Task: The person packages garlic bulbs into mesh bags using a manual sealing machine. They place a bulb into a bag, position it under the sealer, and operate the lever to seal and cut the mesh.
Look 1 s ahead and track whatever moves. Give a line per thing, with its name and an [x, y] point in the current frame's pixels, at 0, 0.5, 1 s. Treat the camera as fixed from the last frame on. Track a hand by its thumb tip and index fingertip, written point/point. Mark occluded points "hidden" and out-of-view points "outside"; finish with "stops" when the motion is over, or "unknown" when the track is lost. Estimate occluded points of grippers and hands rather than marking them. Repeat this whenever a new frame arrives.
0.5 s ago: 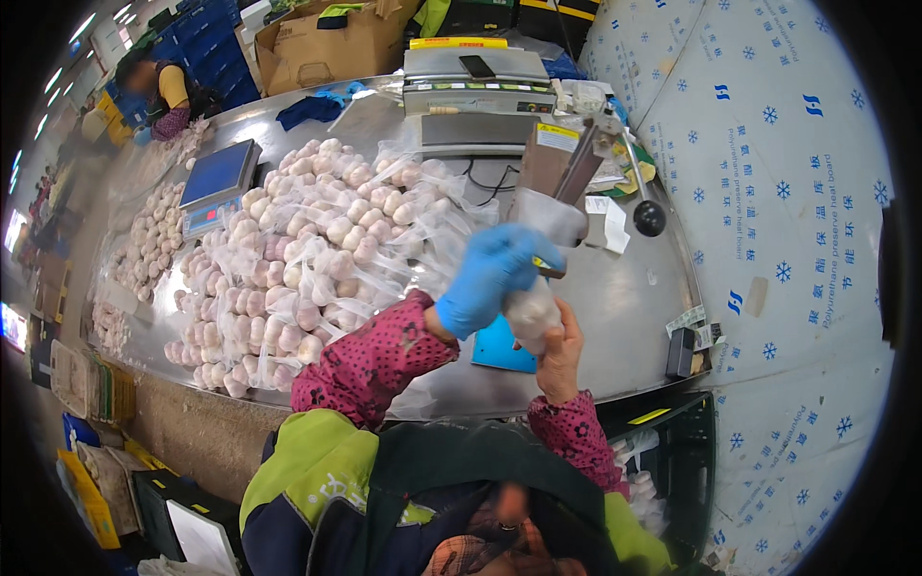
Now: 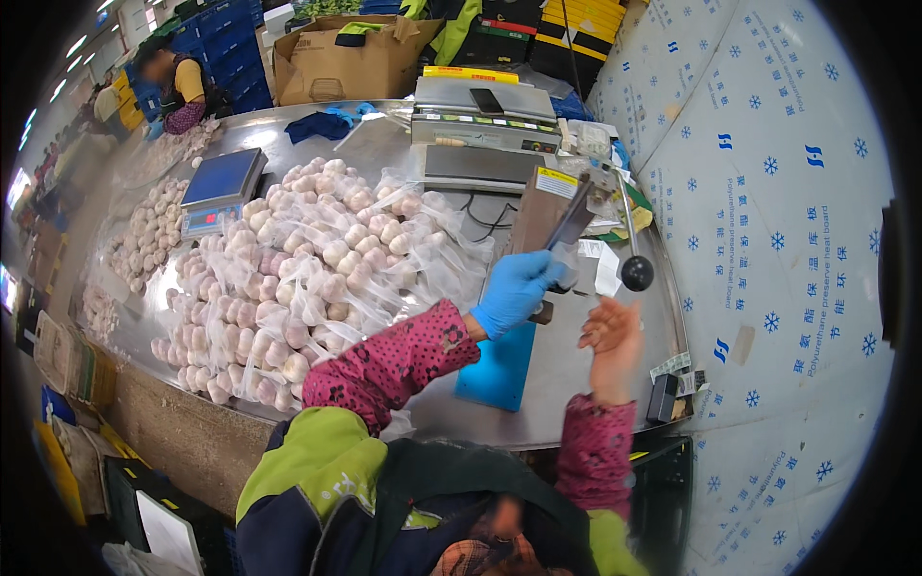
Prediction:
white mesh bag of garlic: [556, 274] [546, 269] [619, 336]
metal sealer lever with black knob: [631, 233] [579, 369] [639, 244]
left hand: [559, 269]/[557, 280] [544, 261]/[553, 274] [604, 332]/[608, 328]
right hand: [634, 304]/[603, 302] [548, 415]/[544, 427] [603, 332]/[603, 319]

